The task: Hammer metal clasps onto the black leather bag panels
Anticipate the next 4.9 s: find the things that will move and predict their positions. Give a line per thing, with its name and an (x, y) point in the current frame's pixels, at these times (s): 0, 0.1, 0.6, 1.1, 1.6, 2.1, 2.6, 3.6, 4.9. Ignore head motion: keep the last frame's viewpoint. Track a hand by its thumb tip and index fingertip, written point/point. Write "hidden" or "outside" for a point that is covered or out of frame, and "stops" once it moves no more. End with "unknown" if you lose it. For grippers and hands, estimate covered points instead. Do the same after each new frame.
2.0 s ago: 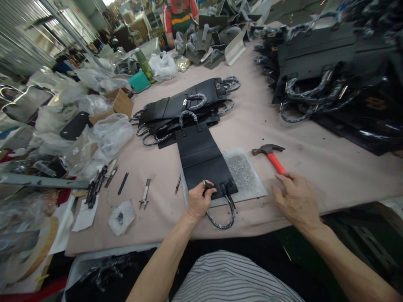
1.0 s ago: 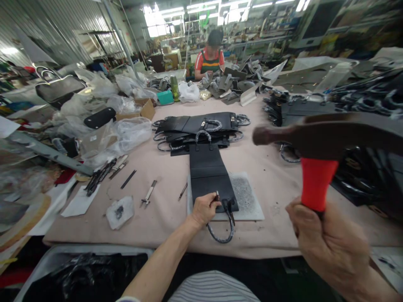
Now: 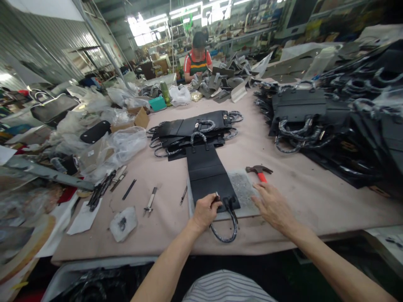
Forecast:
claw hammer with red and black handle: (263, 179) (270, 193) (270, 193) (270, 193) (270, 193) (270, 193) (270, 193) (263, 183) (267, 195)
flat dark forked punch: (216, 196) (215, 198) (176, 184) (168, 191) stops
thin round metal punch: (184, 195) (184, 195) (184, 195) (185, 190) (180, 194) (209, 195) (211, 196) (216, 200) (215, 200)
left hand: (218, 203)/(220, 202) (219, 203)/(220, 202) (181, 185)/(179, 185) (183, 194)/(180, 192) (184, 195)/(183, 193) (213, 193)/(212, 195) (213, 194)/(213, 196) (217, 202)/(221, 202) (214, 202)/(220, 199)
right hand: (253, 198)/(251, 190) (236, 205)/(233, 194) (228, 212)/(222, 201) (227, 212)/(222, 201) (227, 212)/(222, 200) (227, 212)/(222, 200) (227, 211)/(223, 200) (260, 190)/(263, 198) (277, 202)/(274, 210)

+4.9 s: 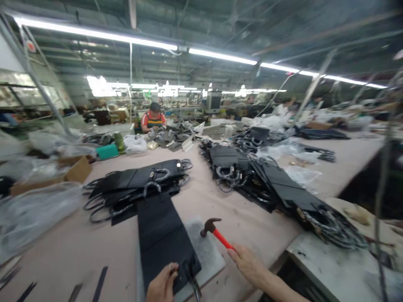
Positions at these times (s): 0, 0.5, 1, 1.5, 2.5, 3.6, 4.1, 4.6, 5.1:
claw hammer with red and black handle: (224, 241) (239, 251) stops
black leather bag panel with handles: (164, 239) (162, 204) (174, 239) (178, 243) (196, 217) (233, 161) stops
black leather bag panel with handles: (139, 178) (139, 178) (139, 178) (139, 178) (139, 178) (139, 178) (145, 173) (141, 184) (154, 209)
thin round metal punch: (173, 270) (147, 270) (122, 270) (121, 295) stops

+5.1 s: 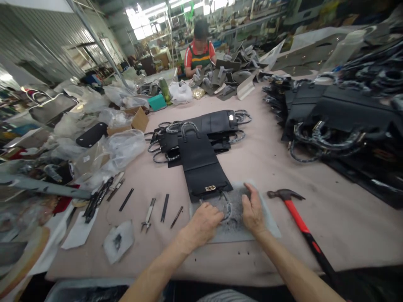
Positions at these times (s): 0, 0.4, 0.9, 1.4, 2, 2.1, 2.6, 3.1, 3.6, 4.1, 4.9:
black leather bag panel with handles: (201, 165) (204, 194) (199, 198) (198, 194) (200, 191) stops
silver two-pronged punch tool: (149, 215) (149, 215) (149, 215) (150, 206) (161, 202) (169, 204) (183, 217) stops
left hand: (218, 220)/(219, 223) (221, 265)/(229, 267) (215, 263)/(218, 256) (157, 208)/(154, 207) (167, 204)/(163, 205) (173, 205)/(170, 203) (189, 221)/(188, 218) stops
right hand: (244, 196)/(244, 183) (231, 209)/(230, 197) (226, 226)/(223, 215) (226, 226)/(223, 215) (226, 224)/(222, 214) (226, 224)/(222, 214) (224, 227)/(218, 216) (207, 237)/(200, 231) stops

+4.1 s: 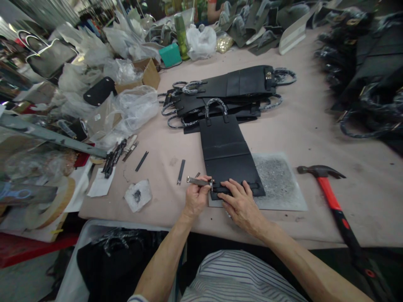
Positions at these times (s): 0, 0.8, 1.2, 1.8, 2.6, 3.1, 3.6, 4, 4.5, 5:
silver two-pronged punch tool: (200, 182) (203, 183) (204, 184) (204, 189) (199, 186) (200, 186) (207, 187) (207, 194) (207, 194) (213, 191)
left hand: (208, 185)/(208, 183) (210, 187)/(210, 185) (211, 188)/(210, 185) (212, 190)/(212, 189) (208, 188)/(206, 186) (209, 189)/(209, 188) (213, 190)/(214, 188) (213, 193)/(216, 193) (214, 193)/(215, 193) (217, 192)/(219, 191)

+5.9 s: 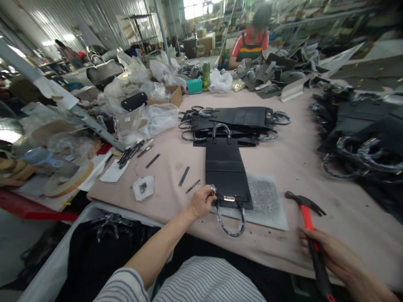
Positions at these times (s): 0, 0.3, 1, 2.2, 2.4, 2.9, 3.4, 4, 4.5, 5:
claw hammer with red and black handle: (310, 232) (298, 201) (256, 190) (301, 227) stops
silver two-pronged punch tool: (212, 189) (214, 189) (215, 191) (212, 191) (199, 176) (177, 172) (175, 172) (217, 179) (224, 182) (229, 182)
left hand: (212, 197)/(216, 195) (213, 197)/(216, 196) (213, 197)/(217, 196) (215, 194)/(215, 192) (208, 180)/(208, 181) (180, 180)/(179, 186) (182, 174)/(181, 178) (227, 185)/(225, 183) (232, 187)/(231, 185) (238, 188)/(236, 186)
right hand: (298, 229)/(308, 232) (291, 203)/(287, 212) (259, 205)/(269, 215) (238, 211)/(239, 200) (240, 211)/(240, 200) (240, 211)/(240, 201) (251, 215)/(246, 204) (249, 218)/(243, 207) (250, 216)/(243, 205) (254, 216)/(243, 204)

